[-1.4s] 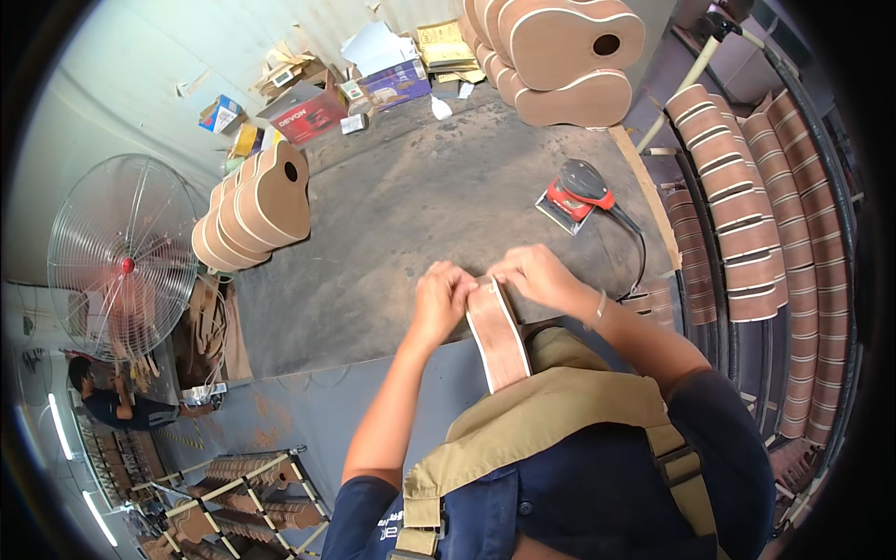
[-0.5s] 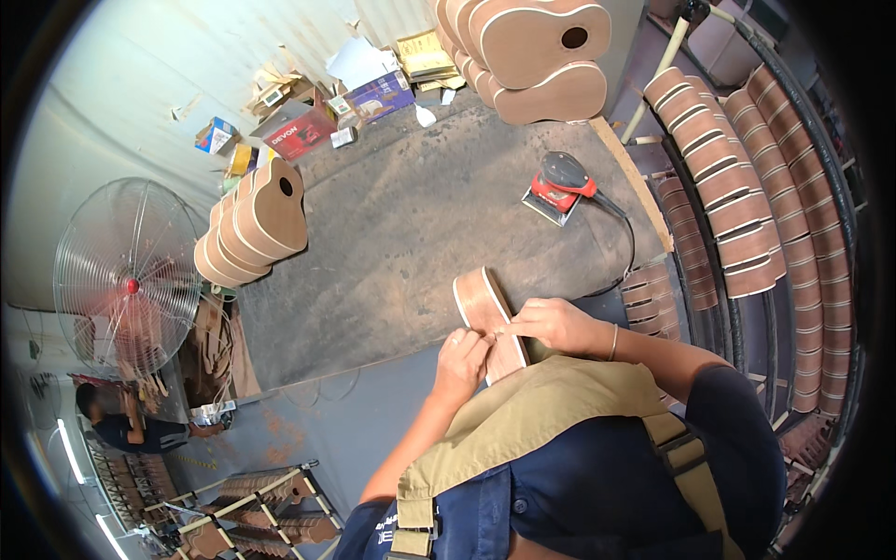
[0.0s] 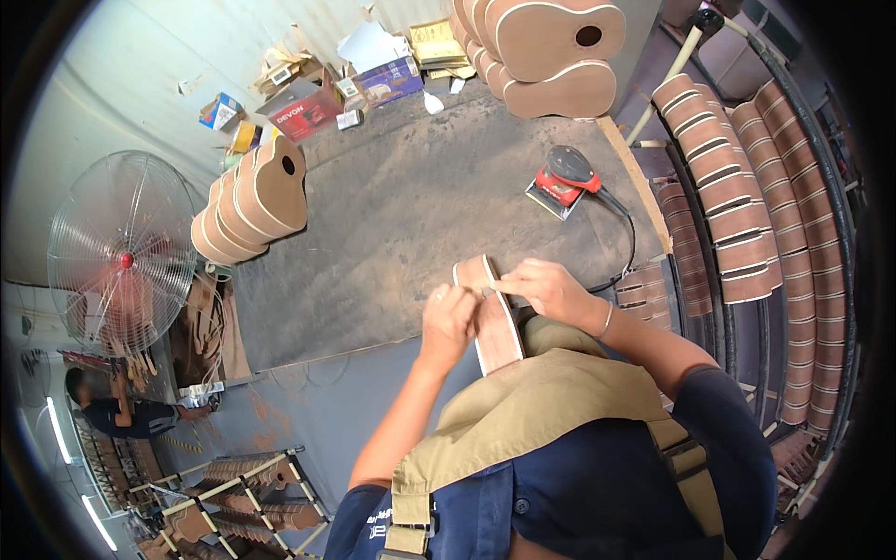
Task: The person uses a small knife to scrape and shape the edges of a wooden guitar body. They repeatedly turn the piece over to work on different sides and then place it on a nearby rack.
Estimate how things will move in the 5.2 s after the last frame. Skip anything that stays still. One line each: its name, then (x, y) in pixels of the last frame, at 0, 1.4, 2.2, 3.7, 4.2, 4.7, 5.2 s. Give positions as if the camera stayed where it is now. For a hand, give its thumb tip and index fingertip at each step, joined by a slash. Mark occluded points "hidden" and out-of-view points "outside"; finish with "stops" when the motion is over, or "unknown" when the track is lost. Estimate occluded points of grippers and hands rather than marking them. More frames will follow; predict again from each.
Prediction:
wooden guitar body with white binding: (491, 316) (462, 291) (458, 296) (466, 265) stops
small metal scraper knife: (484, 290) (454, 224) (508, 271) (514, 236) (503, 216) (494, 296) (509, 328)
left hand: (473, 307)/(474, 304) (457, 264)/(428, 241) (426, 247)/(411, 226) (480, 318)/(419, 251) (477, 302)/(433, 255) (476, 299)/(433, 253) (487, 346)/(458, 295)
right hand: (521, 293)/(494, 287) (460, 222)/(453, 223) (516, 274)/(505, 270) (515, 240)/(511, 236) (506, 220)/(502, 216) (499, 302)/(491, 296) (517, 325)/(510, 321)

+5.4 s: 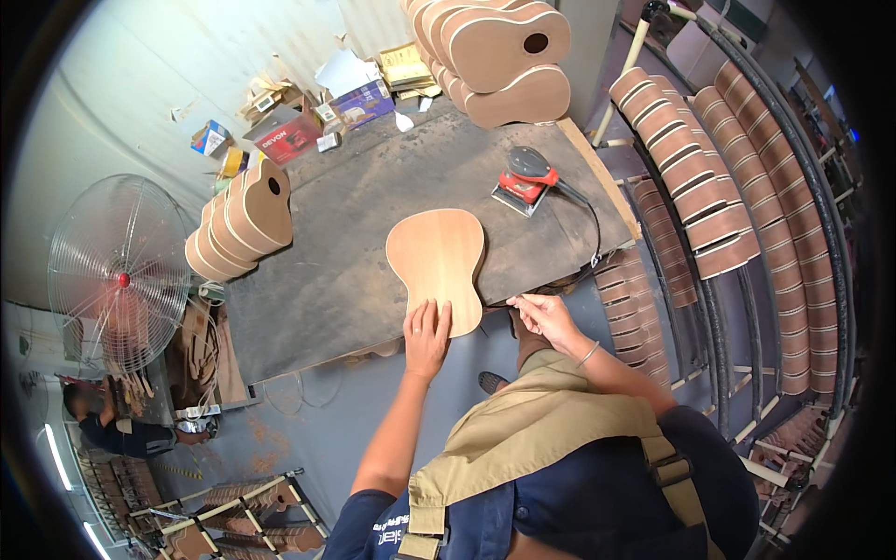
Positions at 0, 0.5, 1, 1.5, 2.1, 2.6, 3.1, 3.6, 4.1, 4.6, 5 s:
wooden guitar body with white binding: (438, 267) (444, 278) (453, 278) (453, 280) (448, 285) (453, 282) (447, 273) (443, 273) (445, 269) (475, 265) (736, 308)
small metal scraper knife: (500, 305) (513, 254) (404, 230) (454, 249) (491, 244) (485, 242) (490, 233) (488, 265) (462, 396) (564, 362) (622, 372)
left hand: (442, 328)/(444, 303) (381, 244)/(368, 239) (423, 260)/(396, 245) (422, 260)/(395, 245) (407, 280)/(373, 272) (422, 293)/(420, 261) (426, 292)/(410, 263) (431, 294)/(411, 267) (429, 287)/(408, 259) (441, 316)/(424, 308) (690, 336)/(682, 301)
right hand: (518, 301)/(508, 306) (517, 255)/(514, 255) (407, 225)/(400, 228) (456, 252)/(448, 253) (493, 248)/(487, 245) (486, 246)/(483, 247) (491, 238)/(487, 235) (487, 267)/(485, 261) (459, 395)/(453, 395) (559, 363)/(557, 361) (618, 373)/(615, 371)

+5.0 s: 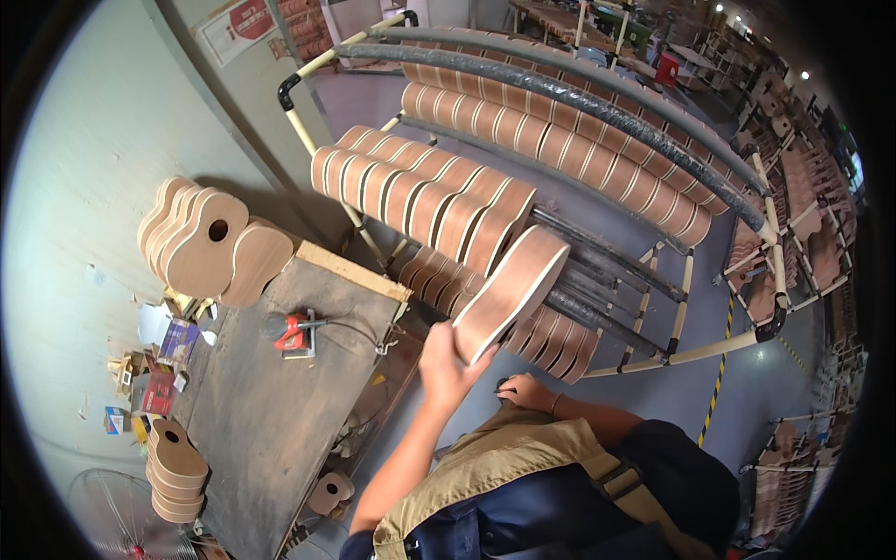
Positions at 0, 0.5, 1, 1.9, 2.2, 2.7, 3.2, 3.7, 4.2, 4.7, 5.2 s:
wooden guitar body with white binding: (510, 291) (529, 231) (517, 260) stops
wooden guitar body with white binding: (176, 451) (176, 451) (176, 451) (173, 443) (185, 453) (321, 499) (334, 451) (322, 454) (326, 454) (318, 459) (311, 459)
small metal scraper knife: (504, 391) (532, 382) (447, 403) (348, 405) (337, 417) (323, 457) (347, 385) (279, 434) (289, 438) (283, 446) (284, 451)
left hand: (492, 349)/(455, 332) (524, 265)/(517, 235) (337, 423)/(318, 421) (201, 440)/(167, 442) (192, 452)/(161, 455) (294, 492)/(274, 484) (304, 426)/(294, 431) (280, 440)/(278, 438) (288, 449)/(287, 448) (281, 459)/(280, 457) (282, 465)/(281, 465)
right hand: (499, 395)/(499, 393) (528, 385)/(528, 382) (438, 410)/(440, 403) (352, 410)/(341, 401) (343, 423)/(335, 416) (333, 453)/(328, 450) (353, 392)/(351, 392) (279, 431)/(280, 427) (292, 428)/(292, 428) (289, 435)/(287, 437) (287, 442)/(285, 443)

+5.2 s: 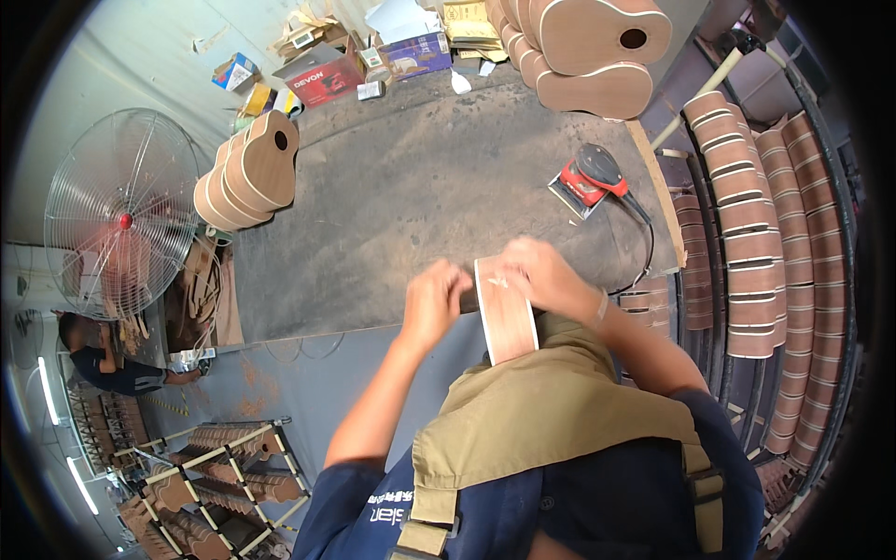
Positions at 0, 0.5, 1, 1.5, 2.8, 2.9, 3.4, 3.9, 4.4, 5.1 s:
wooden guitar body with white binding: (507, 312) (506, 306) (510, 307) (507, 306) (511, 307) (509, 300) (507, 286) (505, 284) stops
small metal scraper knife: (487, 277) (505, 246) (518, 290) (517, 345) (519, 263) (510, 265) (477, 242) (485, 277) (486, 291) (501, 336)
left hand: (461, 285)/(462, 285) (488, 250)/(487, 249) (488, 300)/(494, 300) (489, 358)/(489, 357) (510, 308)/(494, 265) (503, 314)/(492, 277) (456, 251)/(458, 245) (454, 281)/(461, 274) (458, 300)/(472, 292) (475, 345)/(489, 333)
right hand: (508, 275)/(503, 274) (522, 238)/(514, 233) (546, 290)/(526, 287) (550, 349)/(532, 341) (550, 281)/(545, 273) (537, 274)/(537, 271) (500, 239)/(494, 237) (521, 278)/(510, 273) (526, 298)/(506, 292) (533, 339)/(518, 332)

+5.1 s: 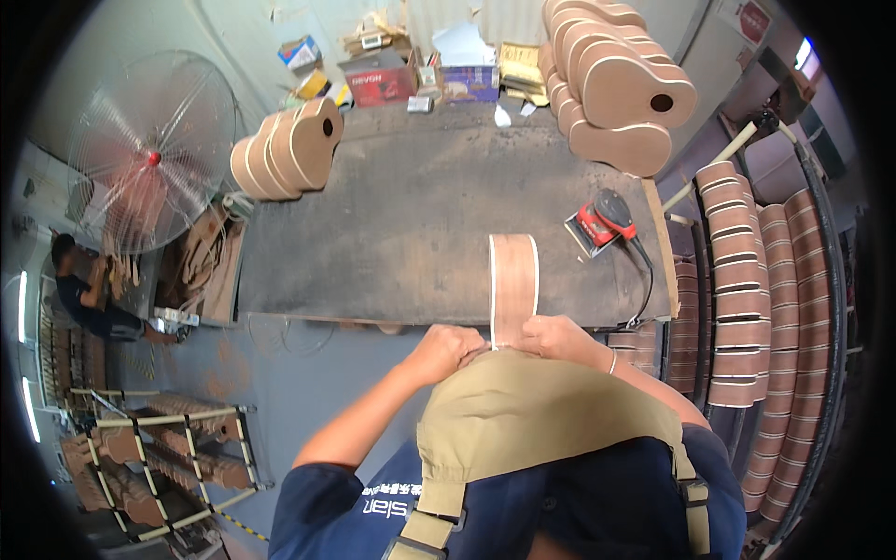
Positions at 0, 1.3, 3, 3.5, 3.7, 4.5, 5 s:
wooden guitar body with white binding: (514, 293) (512, 281) (496, 315) (508, 302) (508, 297) stops
small metal scraper knife: (498, 346) (521, 297) (527, 268) (542, 254) (482, 245) (489, 308) (501, 350)
left hand: (472, 351)/(487, 342) (489, 308)/(505, 297) (502, 336)/(487, 309) (502, 330)/(472, 274) (475, 258)/(460, 224) (462, 316)/(477, 306) (479, 355)/(485, 351)
right hand: (528, 353)/(516, 343) (551, 305)/(534, 293) (534, 284)/(534, 279) (541, 257)/(541, 257) (508, 244)/(511, 242) (515, 319)/(506, 307) (522, 345)/(514, 341)

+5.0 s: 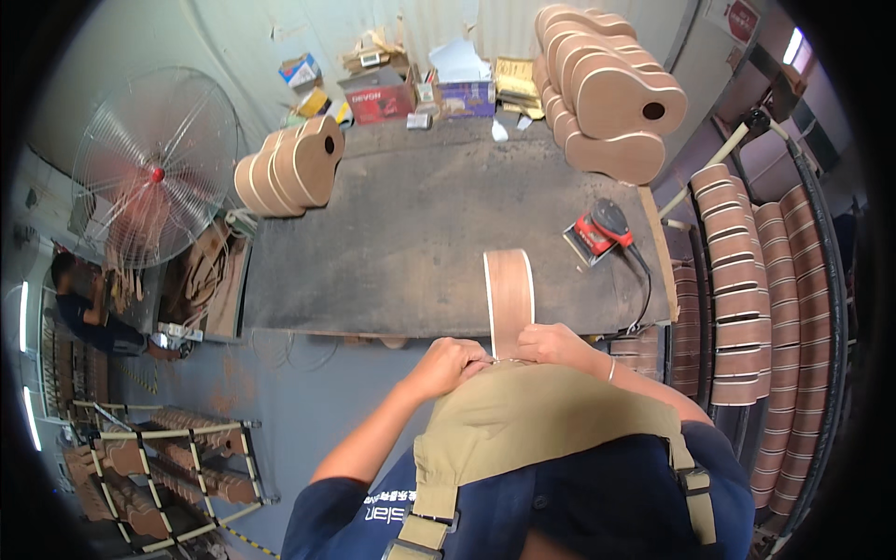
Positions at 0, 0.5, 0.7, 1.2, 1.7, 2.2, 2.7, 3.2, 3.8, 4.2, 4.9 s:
wooden guitar body with white binding: (510, 304) (508, 299) (509, 294) (509, 293) (513, 302) (489, 297) (504, 353) (509, 339) stops
small metal scraper knife: (504, 360) (511, 284) (514, 300) (512, 322) (535, 357) (587, 289) (501, 331) (508, 273) (489, 290) (484, 296) (487, 336)
left hand: (483, 365)/(488, 361) (489, 294)/(494, 286) (487, 310)/(500, 299) (488, 335)/(506, 321) (485, 346)/(519, 321) (464, 342)/(433, 312) (519, 392)/(482, 372) (480, 291)/(463, 285) (474, 294)/(469, 293) (469, 299)/(462, 298) (467, 339)/(473, 336)
right hand: (525, 354)/(517, 350) (543, 298)/(526, 282) (546, 308)/(529, 294) (537, 342)/(524, 323) (546, 357)/(537, 350) (595, 312)/(594, 301) (518, 338)/(514, 333) (529, 279)/(529, 277) (498, 288)/(494, 285) (499, 292)/(495, 289) (511, 346)/(500, 337)

